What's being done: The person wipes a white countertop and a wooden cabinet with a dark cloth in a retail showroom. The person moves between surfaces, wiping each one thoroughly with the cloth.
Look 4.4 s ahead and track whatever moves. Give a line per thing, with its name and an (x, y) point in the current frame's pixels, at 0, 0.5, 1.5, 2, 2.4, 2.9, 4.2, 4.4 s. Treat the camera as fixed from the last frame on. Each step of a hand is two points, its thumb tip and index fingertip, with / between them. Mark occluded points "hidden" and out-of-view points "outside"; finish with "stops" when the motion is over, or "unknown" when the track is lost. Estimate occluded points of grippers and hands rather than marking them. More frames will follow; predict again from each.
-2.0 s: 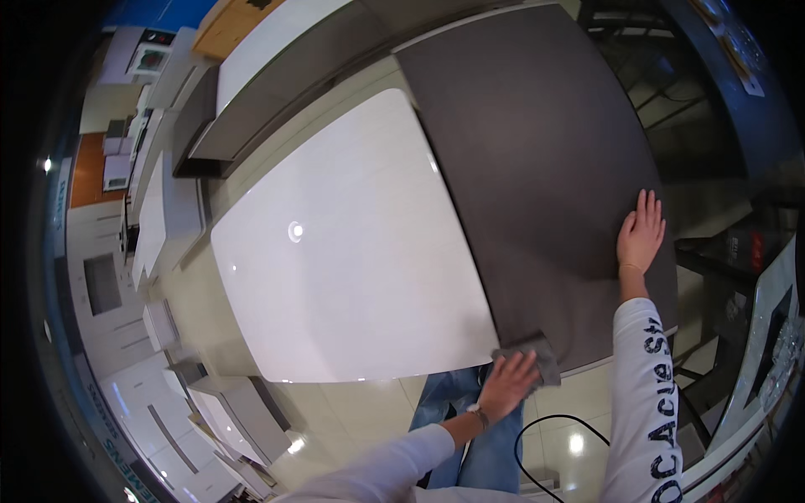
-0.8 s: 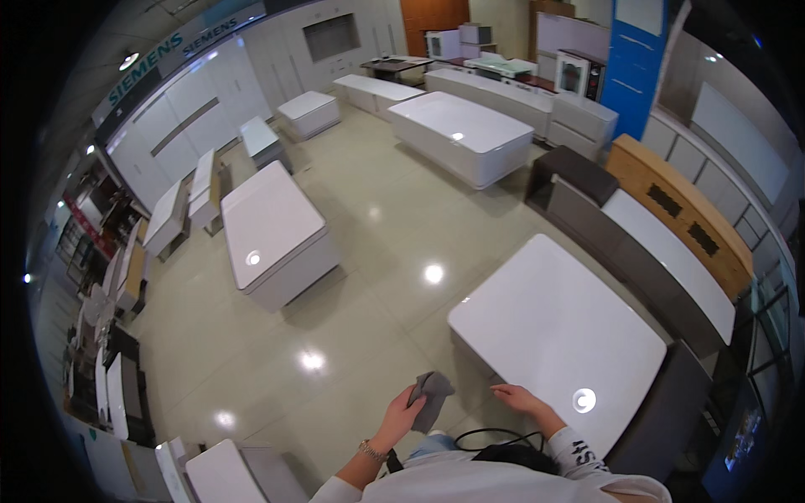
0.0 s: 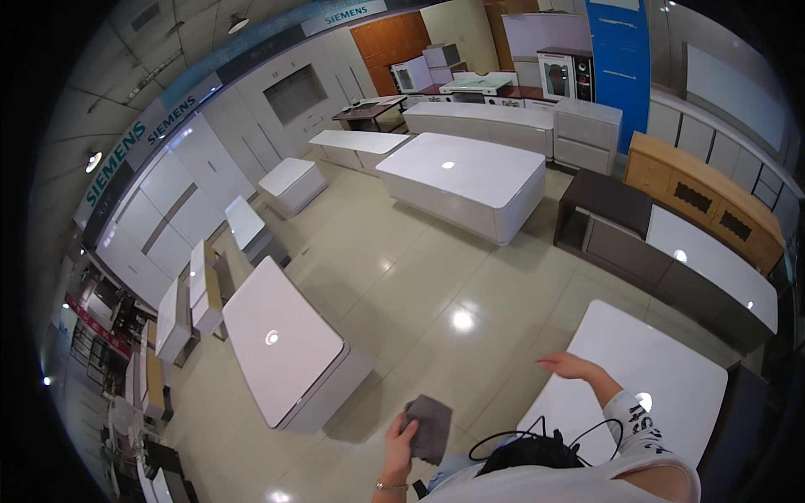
dark gray cleaning cloth: (429, 428) (422, 320) (581, 210) (613, 209) (635, 216) (672, 221) (659, 230) (692, 250)
left hand: (416, 422)/(416, 412) (410, 309)/(418, 308) (543, 205)/(550, 207) (611, 213)/(615, 218) (632, 214)/(637, 211) (638, 212)/(638, 211) unknown
right hand: (541, 367)/(536, 362) (515, 306)/(515, 304) (585, 207)/(585, 209) (616, 194)/(619, 203) (642, 210)/(641, 216) (671, 223)/(673, 221) (651, 228)/(654, 223) (688, 248)/(694, 247)

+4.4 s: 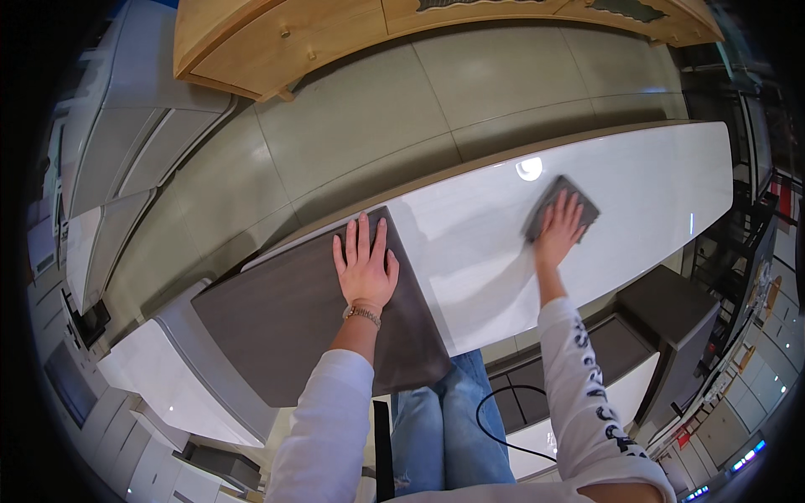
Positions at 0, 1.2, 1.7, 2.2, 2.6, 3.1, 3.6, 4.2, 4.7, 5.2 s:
dark gray cleaning cloth: (562, 213) (443, 251) (444, 237) (460, 297) (463, 324) (499, 305) (562, 254) (575, 226) (627, 158) (602, 166)
left hand: (386, 251)/(381, 220) (384, 253)/(378, 222) (383, 252)/(379, 220) (382, 250)/(377, 219) (379, 245)/(376, 215) (375, 242)/(372, 212) (379, 244)/(378, 212) (471, 263)/(425, 225) (491, 267)/(430, 227) unknown
right hand: (547, 208)/(561, 190) (431, 271)/(419, 247) (423, 248)/(420, 224) (448, 312)/(440, 295) (441, 339)/(436, 320) (481, 307)/(486, 285) (545, 243)/(560, 224) (557, 227)/(562, 204) (614, 144)/(622, 131) (582, 158)/(589, 137)

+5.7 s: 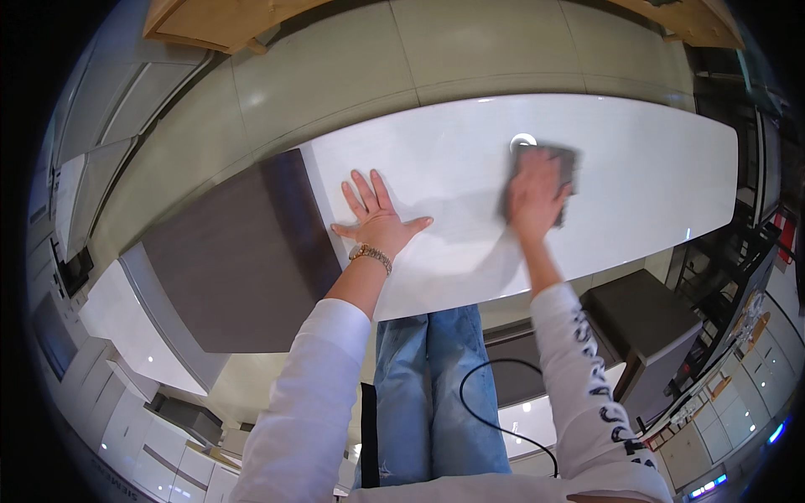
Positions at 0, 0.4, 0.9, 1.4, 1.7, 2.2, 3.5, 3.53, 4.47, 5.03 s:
dark gray cleaning cloth: (541, 185) (447, 214) (392, 260) (373, 212) (480, 221) (474, 181) (577, 116) (594, 123) (475, 239) (536, 255)
left hand: (431, 226)/(370, 172) (398, 233)/(368, 185) (378, 307)/(380, 293) (344, 289)/(348, 301) (332, 284)/(338, 301) (374, 255)/(372, 218) (431, 238)/(408, 188) (432, 238)/(409, 189) (425, 223)/(398, 183) (418, 212)/(394, 172)
right hand: (517, 177)/(527, 153) (426, 234)/(419, 205) (383, 288)/(364, 275) (354, 236)/(338, 217) (464, 229)/(458, 205) (450, 197)/(441, 174) (556, 107)/(563, 85) (569, 114)/(580, 94) (460, 250)/(457, 227) (526, 250)/(537, 234)

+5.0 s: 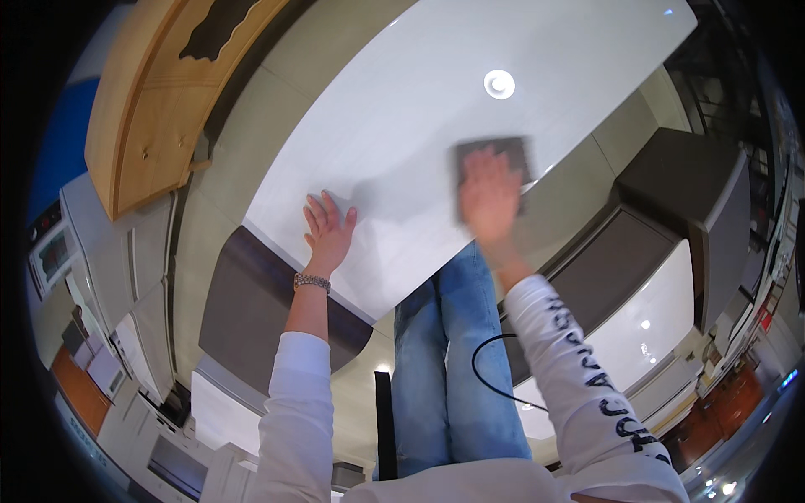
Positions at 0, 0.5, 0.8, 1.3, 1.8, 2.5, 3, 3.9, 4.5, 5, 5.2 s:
dark gray cleaning cloth: (492, 180) (604, 106) (523, 143) (627, 68) (625, 19) outside outside outside (562, 32) outside (509, 18)
left hand: (358, 210)/(326, 190) (385, 197)/(352, 173) (454, 170)/(421, 144) (441, 145)/(402, 130) (440, 112)/(391, 105) (444, 110)/(403, 104) (551, 38)/(493, 28) (568, 37)/(504, 24) (524, 108)/(486, 124) (525, 105)/(495, 123) (520, 118)/(491, 135)
right hand: (476, 181)/(478, 159) (582, 102)/(592, 83) (522, 154)/(508, 132) (609, 67)/(611, 48) (598, 13)/outside outside outside outside (559, 45)/(541, 24) outside (507, 31)/(494, 11)

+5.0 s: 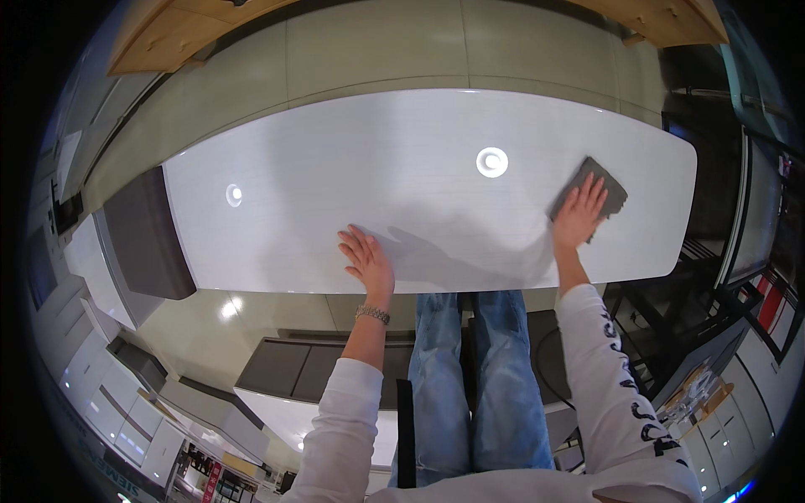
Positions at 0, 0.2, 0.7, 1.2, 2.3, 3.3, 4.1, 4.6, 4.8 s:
dark gray cleaning cloth: (589, 199) (439, 150) (590, 221) (441, 257) (645, 264) (672, 140) (673, 215) (674, 198) (655, 138)
left hand: (371, 234)/(348, 225) (354, 242)/(338, 232) (328, 253)/(315, 248) (317, 250)/(307, 246) (528, 180)/(493, 153) (545, 184)/(495, 154) (542, 188)/(494, 159) (554, 190)/(508, 158) unknown
right hand: (568, 186)/(583, 168) (422, 161)/(432, 135) (562, 213)/(575, 194) (428, 280)/(418, 256) (634, 253)/(646, 247) (663, 129)/(672, 118) (675, 208)/(680, 204) (682, 204)/(691, 201) (632, 139)/(643, 124)

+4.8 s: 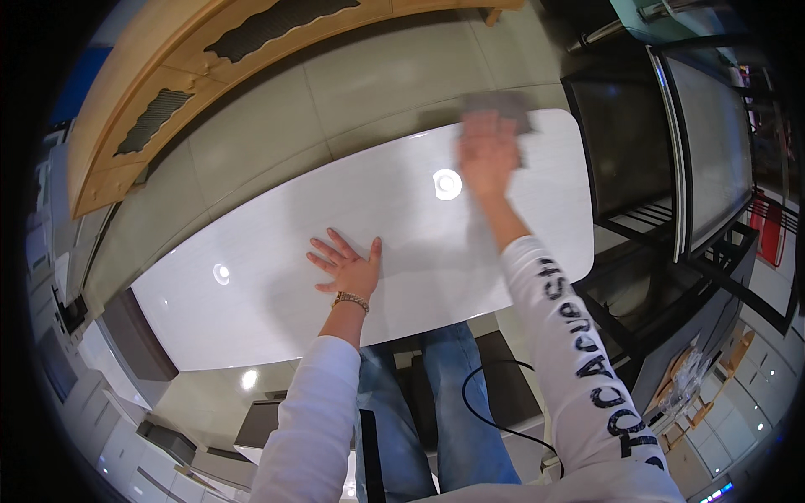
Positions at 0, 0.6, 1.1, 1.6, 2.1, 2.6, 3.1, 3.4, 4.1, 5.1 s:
dark gray cleaning cloth: (494, 130) (434, 149) (396, 155) (303, 219) (287, 263) (486, 214) (583, 217) (435, 273) (466, 282) (382, 279)
right hand: (464, 146)/(471, 122) (405, 156)/(414, 124) (367, 156)/(379, 130) (291, 237)/(279, 212) (282, 284)/(268, 265) (462, 215)/(472, 192) (557, 209)/(573, 190) (429, 286)/(427, 263) (448, 293)/(450, 271) (367, 293)/(361, 273)

